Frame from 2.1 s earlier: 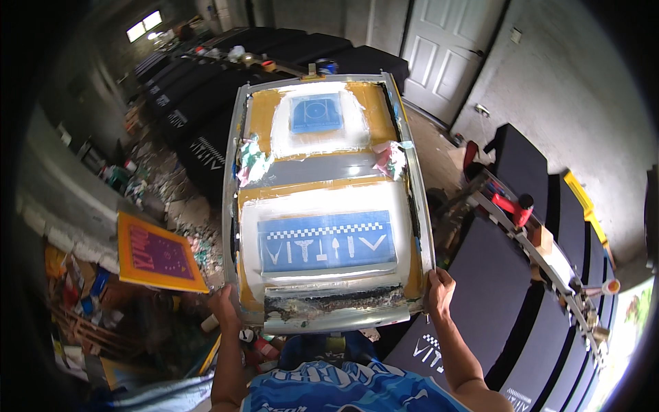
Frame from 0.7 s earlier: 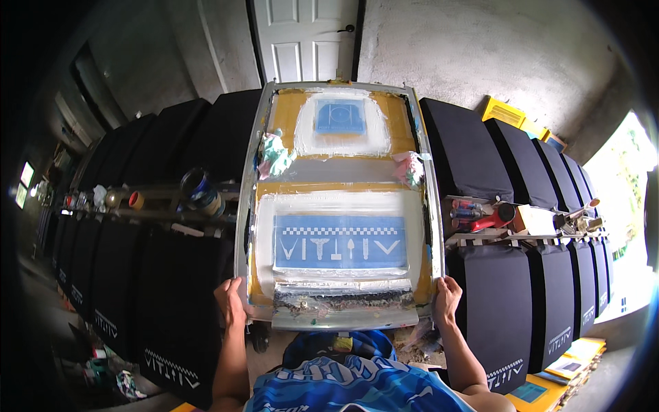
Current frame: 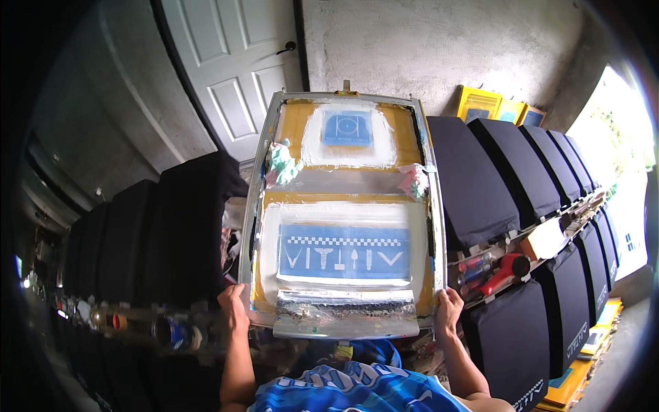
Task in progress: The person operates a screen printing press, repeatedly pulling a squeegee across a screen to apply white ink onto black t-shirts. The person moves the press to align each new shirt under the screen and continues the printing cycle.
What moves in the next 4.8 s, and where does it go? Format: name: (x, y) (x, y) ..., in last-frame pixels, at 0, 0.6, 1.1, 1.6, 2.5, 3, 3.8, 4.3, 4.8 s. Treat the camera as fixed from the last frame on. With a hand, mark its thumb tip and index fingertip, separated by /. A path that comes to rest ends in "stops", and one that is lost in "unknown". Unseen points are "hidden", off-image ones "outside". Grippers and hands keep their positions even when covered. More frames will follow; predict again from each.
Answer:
metal-framed printing screen: (345, 208) (334, 297) (125, 284) (133, 269) (334, 272) (403, 368) outside hidden hidden
ink-stained squeegee: (346, 316) (334, 405) (159, 408) outside (336, 411) outside outside hidden hidden
left hand: (238, 287)/(241, 293) (213, 365)/(214, 376) (93, 344)/(95, 356) (91, 336)/(95, 350) (188, 364)/(199, 366) outside outside unknown
right hand: (441, 293)/(437, 291) (449, 370)/(444, 364) outside outside (472, 367)/(464, 369) (484, 399)/(478, 397) outside unknown

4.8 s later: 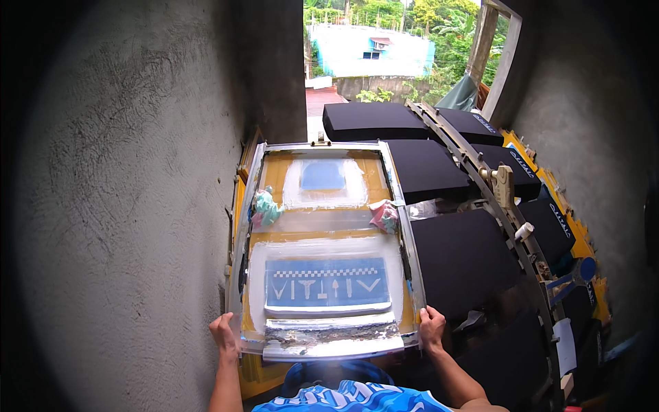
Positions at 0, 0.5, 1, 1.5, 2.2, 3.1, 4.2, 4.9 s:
metal-framed printing screen: (325, 243) (276, 247) (170, 198) (226, 209) (296, 189) (427, 184) (418, 201) (421, 202)
ink-stained squeegee: (333, 340) (281, 343) (160, 259) (225, 286) (304, 279) (432, 254) (416, 271) (420, 272)
left hand: (225, 313)/(225, 325) (186, 309)/(185, 321) (126, 243)/(125, 250) (166, 264)/(171, 271) (211, 255)/(216, 259) (348, 224)/(351, 227) (327, 235)/(332, 240) (330, 235)/(335, 238)
right hand: (422, 310)/(420, 310) (380, 319)/(380, 316) (219, 254)/(224, 255) (306, 270)/(308, 280) (398, 255)/(394, 261) (486, 248)/(482, 250) (476, 268)/(475, 270) (479, 268)/(477, 271)

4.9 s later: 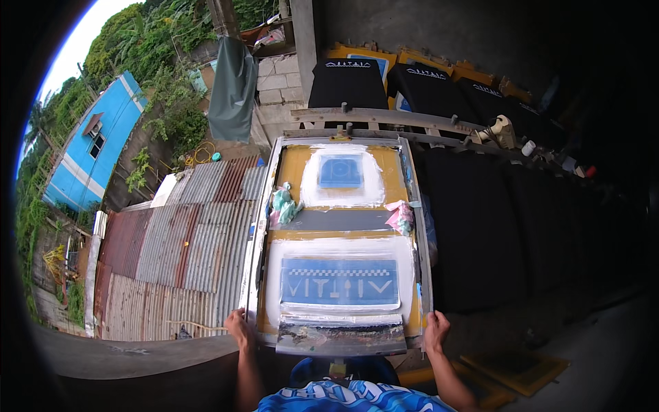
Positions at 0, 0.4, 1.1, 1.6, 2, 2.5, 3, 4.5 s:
left hand: (236, 310)/(245, 309) (238, 306)/(247, 305) (256, 311)/(252, 312) (256, 312)/(252, 314) (259, 311)/(253, 314) (256, 312)/(248, 312) (250, 314)/(244, 314) (287, 350)/(289, 329)
right hand: (431, 312)/(431, 312) (431, 311)/(430, 312) (436, 316)/(433, 318) (438, 316)/(434, 319) (435, 316)/(432, 323) (431, 308)/(429, 317) (428, 315)/(425, 322) (392, 349)/(388, 333)

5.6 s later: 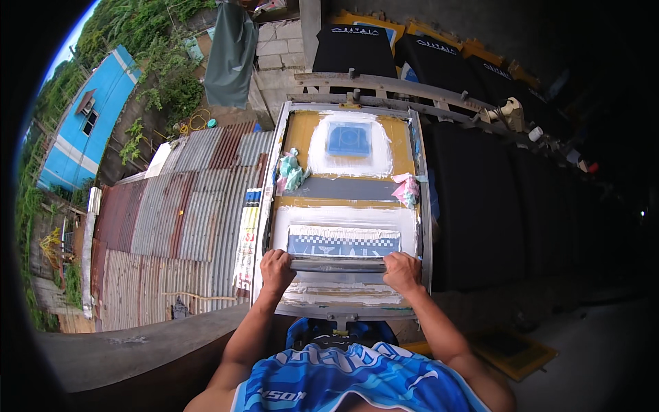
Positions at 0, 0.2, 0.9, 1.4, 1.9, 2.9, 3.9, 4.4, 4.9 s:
metal-framed printing screen: (346, 207) (346, 207) (346, 207) (346, 207) (346, 207) (346, 207) (346, 207) (344, 196) (344, 192)
ink-stained squeegee: (339, 265) (337, 274) (340, 256) (337, 293) (338, 258) (338, 271) (334, 297) (339, 288) (340, 286)
left hand: (288, 263)/(289, 261) (286, 270)/(287, 268) (289, 252)/(290, 250) (287, 286)/(287, 285) (291, 257)/(289, 254) (285, 268)/(285, 264) (274, 300)/(274, 289) (256, 254)/(256, 267) (253, 252)/(256, 267)
right hand: (389, 266)/(389, 266) (392, 270)/(392, 270) (395, 257)/(394, 256) (391, 288)/(390, 288) (389, 257)/(388, 259) (394, 272)/(392, 271) (388, 306)/(384, 293) (425, 265)/(425, 264) (427, 264)/(426, 265)

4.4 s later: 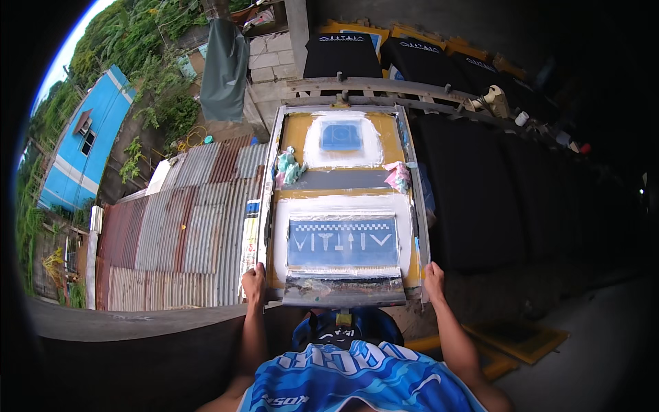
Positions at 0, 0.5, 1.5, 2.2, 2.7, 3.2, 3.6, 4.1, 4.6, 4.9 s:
ink-stained squeegee: (343, 291) (344, 289) (351, 300) (358, 295) (352, 296) (347, 300) (345, 306) (348, 305) (345, 296) (346, 231)
left hand: (259, 263)/(260, 277) (256, 262)/(260, 276) (262, 274)/(263, 284) (271, 267)/(270, 276) (264, 270)/(266, 281) (259, 271)/(259, 287) (260, 276)/(260, 291) (262, 280)/(257, 272) (292, 300)/(299, 291) (291, 234)/(294, 229)
right hand: (427, 264)/(427, 263) (429, 262)/(429, 263) (440, 271)/(439, 278) (443, 266)/(443, 273) (440, 268)/(442, 277) (435, 272)/(438, 279) (433, 277)/(435, 284) (415, 274)/(420, 264) (400, 297)/(398, 291) (400, 234)/(399, 232)

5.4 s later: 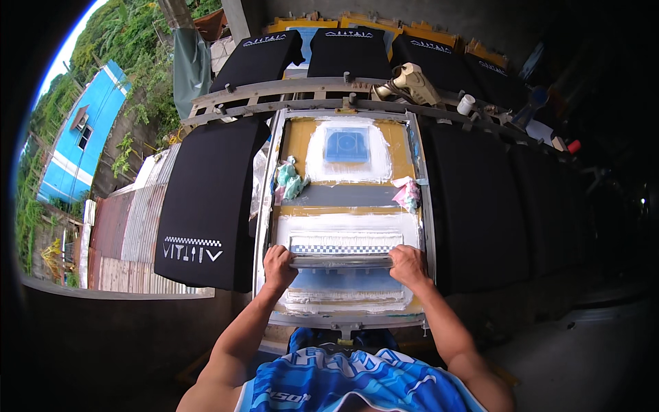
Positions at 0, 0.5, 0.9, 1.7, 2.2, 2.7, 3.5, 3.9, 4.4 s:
ink-stained squeegee: (343, 262) (343, 229) (341, 298) (341, 291) (339, 301) (341, 238) (343, 232) (344, 306) (344, 302)
left hand: (290, 265)/(291, 260) (290, 234)/(292, 230) (287, 295)/(290, 291) (288, 289)/(290, 284) (287, 297)/(289, 292) (288, 240)/(289, 237) (292, 235)/(295, 229) (290, 304)/(295, 296) (252, 293)/(250, 276)
right hand: (395, 263)/(394, 261) (395, 235)/(393, 233) (396, 289)/(392, 287) (399, 287)/(394, 284) (395, 294)/(394, 294) (394, 241)/(393, 240) (398, 236)/(395, 234) (401, 302)/(397, 296) (409, 311)/(402, 296)

